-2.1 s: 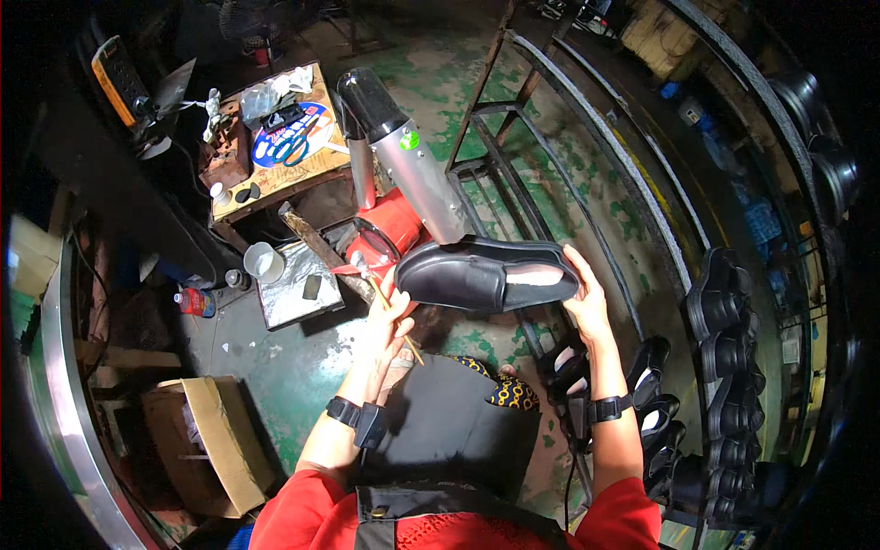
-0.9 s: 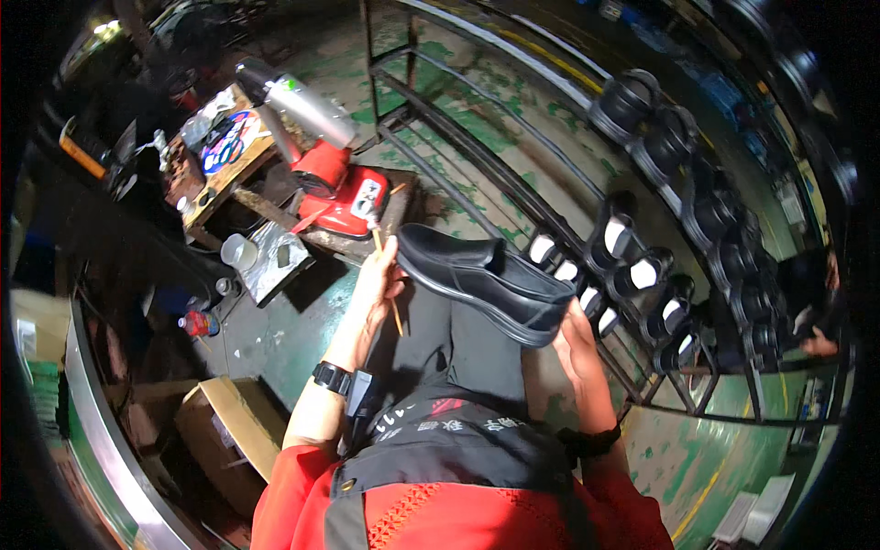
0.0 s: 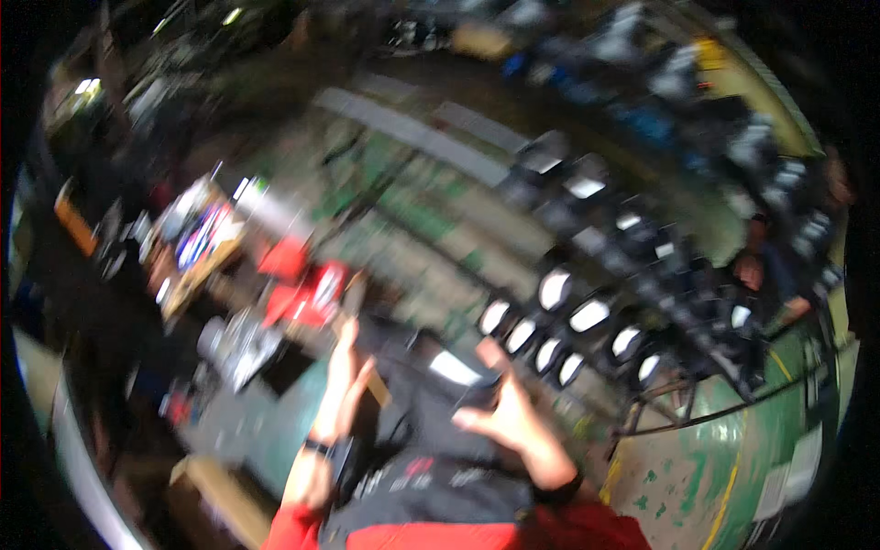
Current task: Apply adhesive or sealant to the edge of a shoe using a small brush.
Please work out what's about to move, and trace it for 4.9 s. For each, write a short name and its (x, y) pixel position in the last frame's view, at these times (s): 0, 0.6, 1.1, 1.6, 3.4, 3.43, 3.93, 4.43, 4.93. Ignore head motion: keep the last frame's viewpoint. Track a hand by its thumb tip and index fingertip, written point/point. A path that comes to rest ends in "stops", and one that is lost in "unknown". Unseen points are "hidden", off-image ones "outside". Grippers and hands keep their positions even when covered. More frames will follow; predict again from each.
small wooden-handled brush: (366, 368) (423, 315) (434, 328) (415, 345) (309, 322) (309, 323) (324, 330) (335, 327) (339, 350)
left hand: (338, 331)/(349, 326) (448, 326)/(457, 321) (450, 348)/(460, 343) (429, 345)/(443, 351) (302, 300)/(306, 298) (303, 301)/(309, 299) (327, 317)/(331, 308) (337, 311)/(337, 305) (340, 333)/(346, 326)

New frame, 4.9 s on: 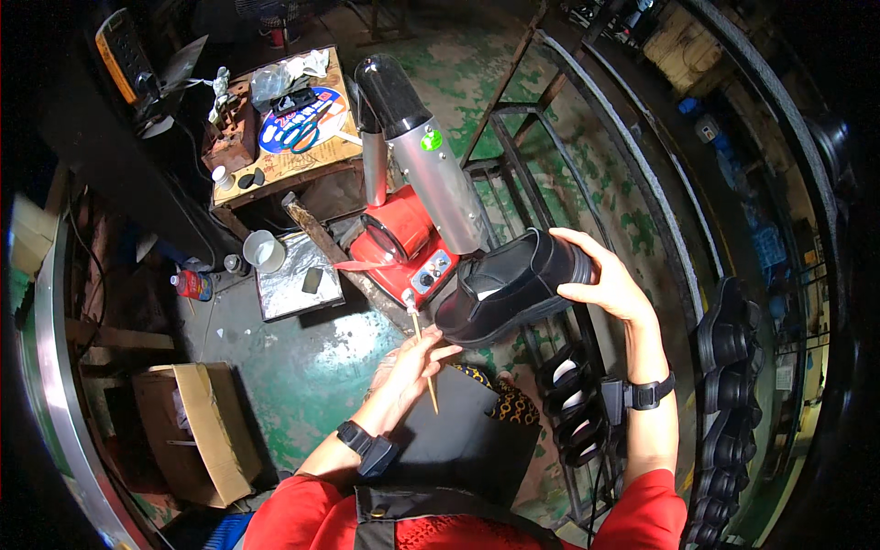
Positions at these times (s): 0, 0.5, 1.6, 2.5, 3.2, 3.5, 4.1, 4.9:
small wooden-handled brush: (422, 352) (422, 364) (407, 307) (382, 307) (401, 368) (427, 363) (465, 341) (492, 395)
black leather slip-on shoe: (514, 287) (511, 281) (505, 273) (494, 314) (507, 401) (517, 418) (535, 440) (560, 412)
left hand: (434, 336)/(444, 329) (433, 345)/(438, 348) (426, 294)/(415, 275) (409, 317)/(395, 288) (424, 388)/(420, 348) (447, 381)/(450, 353) (485, 351)/(482, 350) (526, 390)/(516, 374)
right hand: (560, 297)/(555, 231) (559, 266)/(557, 218) (570, 295)/(578, 247) (556, 340)/(593, 283) (554, 447)/(578, 405) (542, 484)/(558, 436) (538, 512)/(573, 462) (545, 477)/(577, 449)

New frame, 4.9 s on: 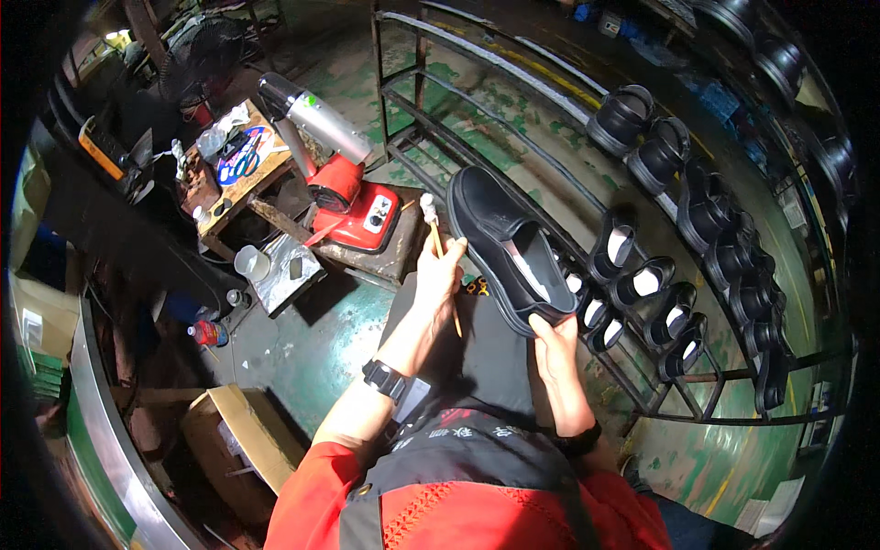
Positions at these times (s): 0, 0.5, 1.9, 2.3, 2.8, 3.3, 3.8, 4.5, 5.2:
small wooden-handled brush: (441, 261) (476, 258) (507, 256) (509, 256) (512, 257) (459, 271) (394, 289) (368, 268) (367, 261)
black leather slip-on shoe: (509, 252) (521, 230) hidden hidden hidden hidden hidden hidden hidden
black leather slip-on shoe: hidden hidden hidden hidden hidden (685, 134) (479, 293) (443, 244) (423, 195)
left hand: (465, 242)/(454, 237) (503, 280)/(481, 252) (507, 278)/(515, 277) (517, 283)/(525, 286) (512, 273)/(520, 279) (475, 270)/(488, 275) (389, 262)/(405, 256) (364, 246)/(378, 239) (356, 236)/(366, 228)
right hand: (530, 319)/(552, 284) (525, 300)/(558, 269) unknown

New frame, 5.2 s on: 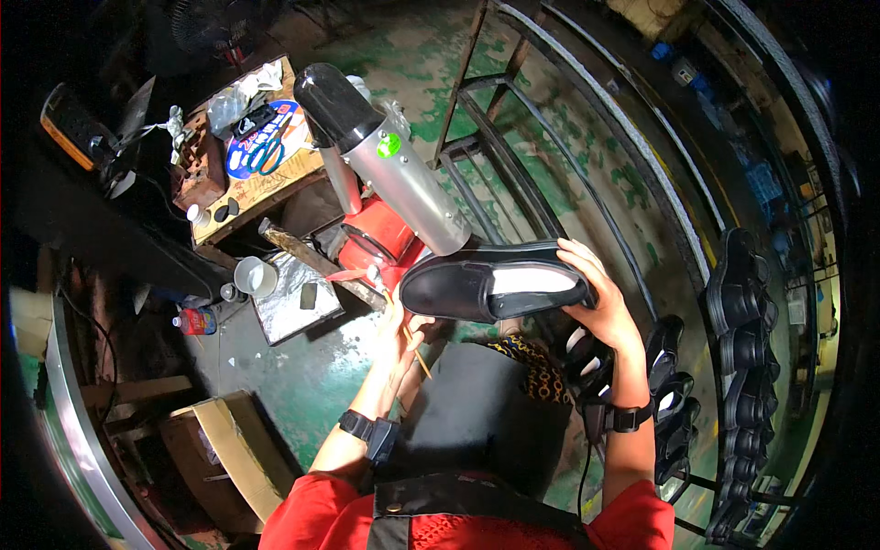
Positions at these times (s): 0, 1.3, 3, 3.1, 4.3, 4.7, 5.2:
small wooden-handled brush: (404, 334) (422, 342) (424, 383) (426, 384) (452, 376) (452, 381) (457, 383)
black leather slip-on shoe: (495, 282) (496, 256) (530, 417) (517, 403) (522, 407) stops
left hand: (397, 302)/(409, 288) (413, 307)/(427, 315) (449, 386)/(445, 352) (451, 389)/(446, 355) (462, 393)/(461, 359) (464, 396)/(465, 365) (468, 400)/(466, 366)
right hand: (566, 309)/(560, 256) (540, 228)/(544, 185) (596, 479)/(606, 453) (599, 481)/(609, 462) (538, 442)/(538, 436) (595, 507)/(592, 506) outside/(655, 547)

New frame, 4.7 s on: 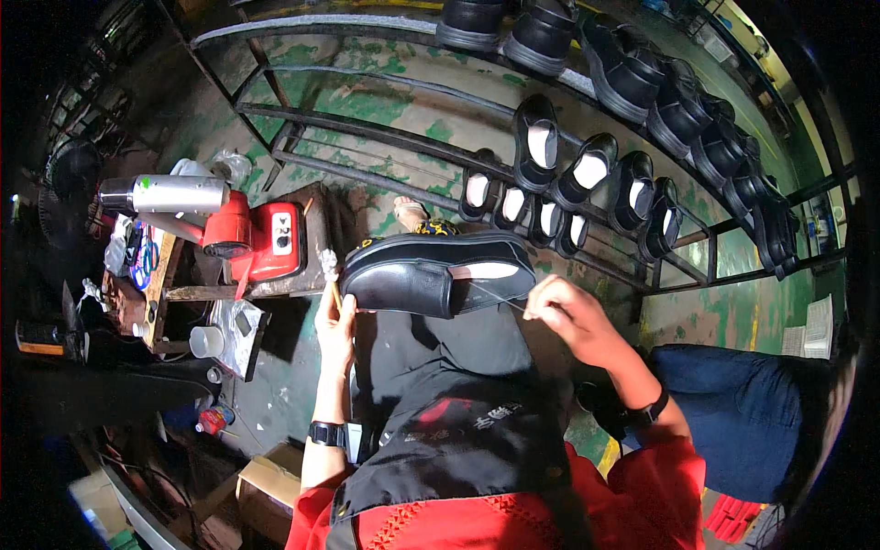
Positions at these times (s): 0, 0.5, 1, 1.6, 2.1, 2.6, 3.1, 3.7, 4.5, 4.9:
small wooden-handled brush: (335, 293) (339, 292) (340, 295) (349, 296) (274, 319) (411, 331) (368, 330) (306, 361) (304, 283) (271, 287)
black leather slip-on shoe: (437, 275) (440, 277) (443, 278) (445, 279) (445, 285) (441, 281) (439, 283) (436, 266) (355, 211) (297, 198)
left hand: (352, 297)/(340, 274) (357, 298)/(340, 273) (358, 303)/(339, 278) (370, 303)/(350, 274) (284, 306)/(301, 291) (426, 316)/(431, 308) (372, 314)/(382, 310) (303, 342)/(323, 340) (321, 274)/(308, 268) (281, 267)/(275, 265)
right hand: (541, 314)/(542, 316) (671, 323)/(664, 317) (598, 325)/(592, 313) (465, 295)/(453, 279) (442, 309)/(444, 303) (435, 294)/(430, 290) (430, 301)/(433, 291) (442, 283)/(443, 259) (347, 220)/(349, 216) (299, 186)/(295, 190)

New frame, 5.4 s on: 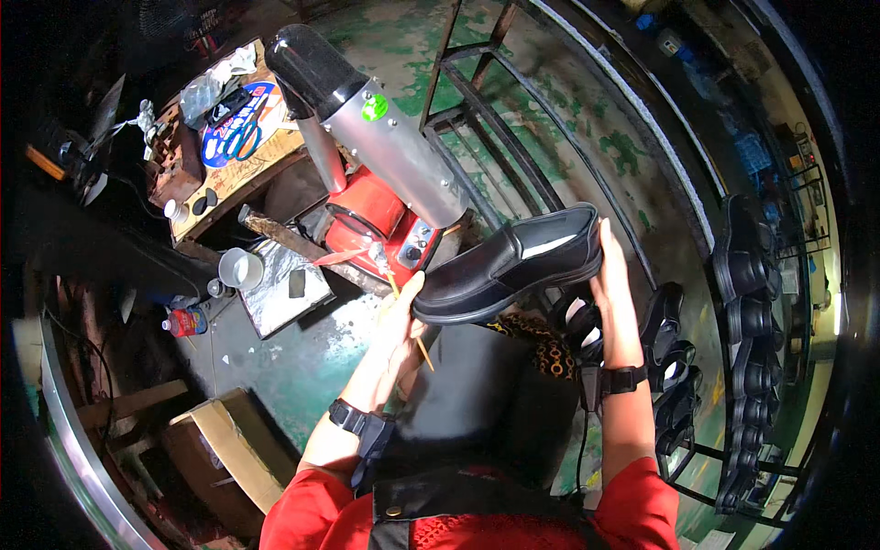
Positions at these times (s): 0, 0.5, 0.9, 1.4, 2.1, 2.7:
small wooden-handled brush: (404, 308) (411, 312) (401, 343) (414, 368) (466, 388) (537, 422)
black leather slip-on shoe: (507, 265) (496, 234) (488, 277) (518, 345) (566, 398) (565, 397)
left hand: (419, 278)/(422, 296) (405, 260)/(421, 286) (399, 296)/(409, 314) (411, 321)/(427, 348) (502, 357)/(514, 358) (554, 412)/(556, 408)
right hand: (604, 221)/(586, 213) (573, 165)/(557, 174) (548, 268)/(552, 220) (583, 374)/(603, 316) (545, 462)/(581, 443) (531, 458)/(577, 447)

